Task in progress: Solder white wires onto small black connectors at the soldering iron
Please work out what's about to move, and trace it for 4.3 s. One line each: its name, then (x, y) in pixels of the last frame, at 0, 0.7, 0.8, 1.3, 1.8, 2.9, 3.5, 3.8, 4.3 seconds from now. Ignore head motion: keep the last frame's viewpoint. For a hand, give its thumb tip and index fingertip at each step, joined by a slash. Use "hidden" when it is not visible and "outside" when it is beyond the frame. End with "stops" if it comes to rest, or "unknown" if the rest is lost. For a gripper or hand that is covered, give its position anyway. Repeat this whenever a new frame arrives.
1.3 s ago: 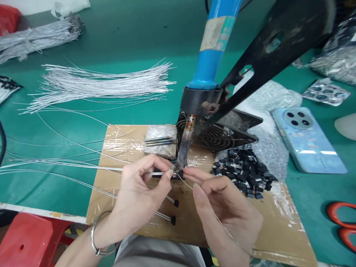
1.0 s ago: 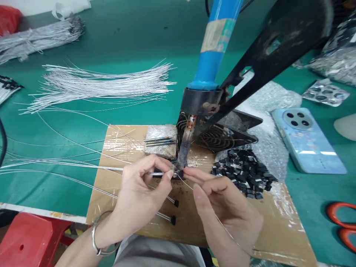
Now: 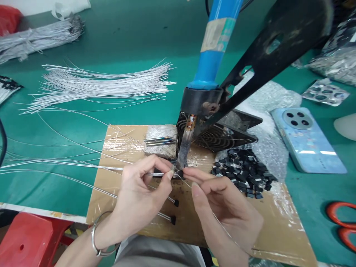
right hand: (194, 186)/(198, 198) (191, 187)/(197, 197) (191, 187)/(197, 198) (189, 188)/(195, 198) (188, 190)/(195, 199) (188, 189)/(193, 198) stops

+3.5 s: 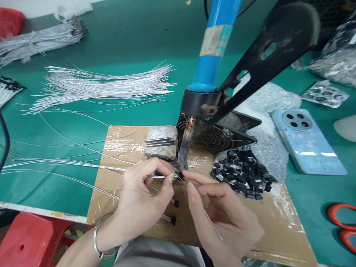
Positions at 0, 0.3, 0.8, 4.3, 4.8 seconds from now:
thin solder wire: (210, 219) (209, 218) (208, 217) hidden (196, 235)
pair of white wires: hidden hidden hidden (72, 165) (78, 172)
left hand: (170, 175)/(175, 182) (170, 175)/(175, 183) (170, 176)/(174, 183) (126, 201)/(128, 209) (141, 205)/(140, 214)
right hand: (187, 190)/(191, 198) (188, 189)/(191, 197) (187, 189)/(191, 196) (269, 205)/(254, 215) (158, 213)/(160, 216)

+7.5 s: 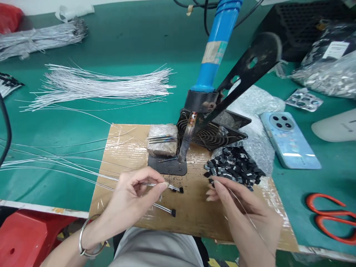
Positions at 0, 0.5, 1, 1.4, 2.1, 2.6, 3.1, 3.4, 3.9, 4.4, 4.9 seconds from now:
thin solder wire: (245, 211) (227, 211) (210, 221) (209, 221) (213, 210) (212, 210) (205, 189) (208, 187) (209, 199) (214, 210) (216, 204)
pair of white wires: (93, 172) (94, 172) (96, 171) (95, 171) (98, 171) (100, 171) (99, 171) (100, 169) (100, 167) (100, 165) (102, 162)
small black connector: (212, 180) (194, 187) (177, 186) (175, 186) (177, 186) (177, 186) (180, 181) (181, 178) (181, 176) (181, 172) (181, 168)
left hand: (164, 184)/(163, 190) (163, 180)/(164, 187) (164, 180)/(165, 187) (164, 180)/(165, 187) (173, 185)/(171, 194) (173, 184)/(174, 192) (171, 180)/(172, 186) (171, 177)/(173, 183) (171, 174)/(172, 180) (172, 171)/(173, 177) (173, 166)/(174, 169)
right hand: (216, 183)/(215, 178) (196, 185)/(192, 181) (183, 192)/(176, 186) (182, 194)/(176, 186) (182, 183)/(177, 183) (182, 183)/(178, 182) (212, 186)/(201, 174) (213, 188)/(208, 198) (217, 185)/(213, 197) (193, 182)/(196, 195) (192, 176)/(196, 189)

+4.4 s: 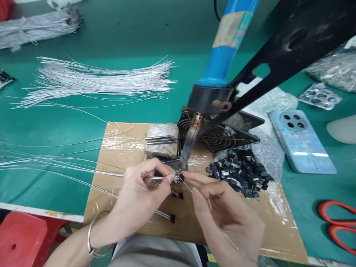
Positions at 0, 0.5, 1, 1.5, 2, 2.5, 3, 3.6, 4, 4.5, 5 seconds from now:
left hand: (171, 176)/(172, 182) (172, 171)/(173, 174) (171, 169)/(174, 174) (172, 170)/(174, 174) (171, 170)/(174, 175) (171, 171)/(174, 175) (171, 172)/(174, 176) stops
right hand: (194, 190)/(197, 205) (193, 183)/(198, 198) (194, 182)/(197, 197) (194, 183)/(197, 197) (195, 182)/(198, 196) (191, 186)/(195, 197) stops

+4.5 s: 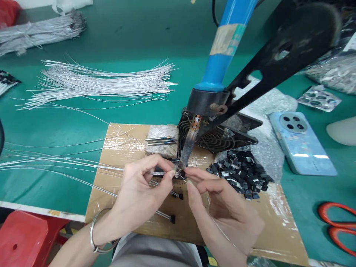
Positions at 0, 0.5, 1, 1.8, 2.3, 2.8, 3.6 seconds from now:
small black connector: (182, 174) (182, 174) (182, 174) (182, 174) (182, 175) (181, 175) (179, 181)
left hand: (172, 172)/(175, 178) (171, 174)/(175, 179) (171, 174)/(175, 179) (170, 174)/(175, 179) (171, 175)/(176, 180) (171, 175)/(176, 180) (167, 181)/(171, 186)
right hand: (188, 187)/(193, 197) (190, 187)/(194, 199) (186, 187)/(192, 196) (187, 187)/(190, 194) (185, 189)/(190, 194) (185, 187)/(189, 192) (219, 182)/(223, 184)

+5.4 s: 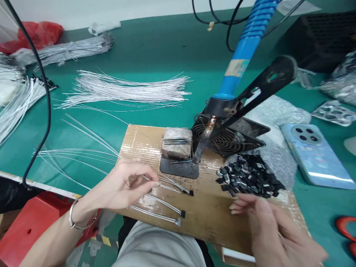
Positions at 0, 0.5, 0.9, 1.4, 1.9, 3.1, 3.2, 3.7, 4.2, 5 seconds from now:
thin solder wire: hidden (217, 221) (215, 219) (220, 241) (221, 245) (261, 220) (257, 217) (240, 216) (229, 216) hidden
pair of white wires: (100, 194) (100, 194) (100, 194) (100, 194) (113, 165) hidden hidden hidden hidden hidden
small black connector: (179, 222) (179, 222) (179, 222) (180, 221) (191, 196) hidden hidden hidden hidden hidden
pair of white wires: (111, 150) (115, 153) (113, 154) (113, 157) (114, 156) (117, 160) (118, 160) (116, 160) (119, 160) (120, 159)
small black connector: hidden hidden hidden hidden hidden (227, 182) (223, 183) (206, 187) (191, 187) (194, 184)
white wires with black connector attached: (106, 174) (106, 174) (106, 174) (109, 173) (111, 163) hidden hidden hidden hidden hidden
left hand: (155, 183)/(155, 189) (166, 189)/(165, 196) (170, 190)/(166, 198) (172, 185)/(172, 191) (176, 188)/(176, 192) (182, 185)/(181, 190) (182, 185)/(181, 190) (181, 180)/(180, 185) (186, 185)/(184, 191) (186, 182)/(186, 188)
right hand: (251, 201)/(239, 198) (184, 197)/(183, 205) (182, 196)/(183, 205) (177, 215)/(176, 208) (188, 203)/(188, 194) (230, 184)/(232, 182) (225, 184)/(227, 182) (209, 185)/(207, 184) (196, 184)/(193, 185) (218, 188)/(197, 175)

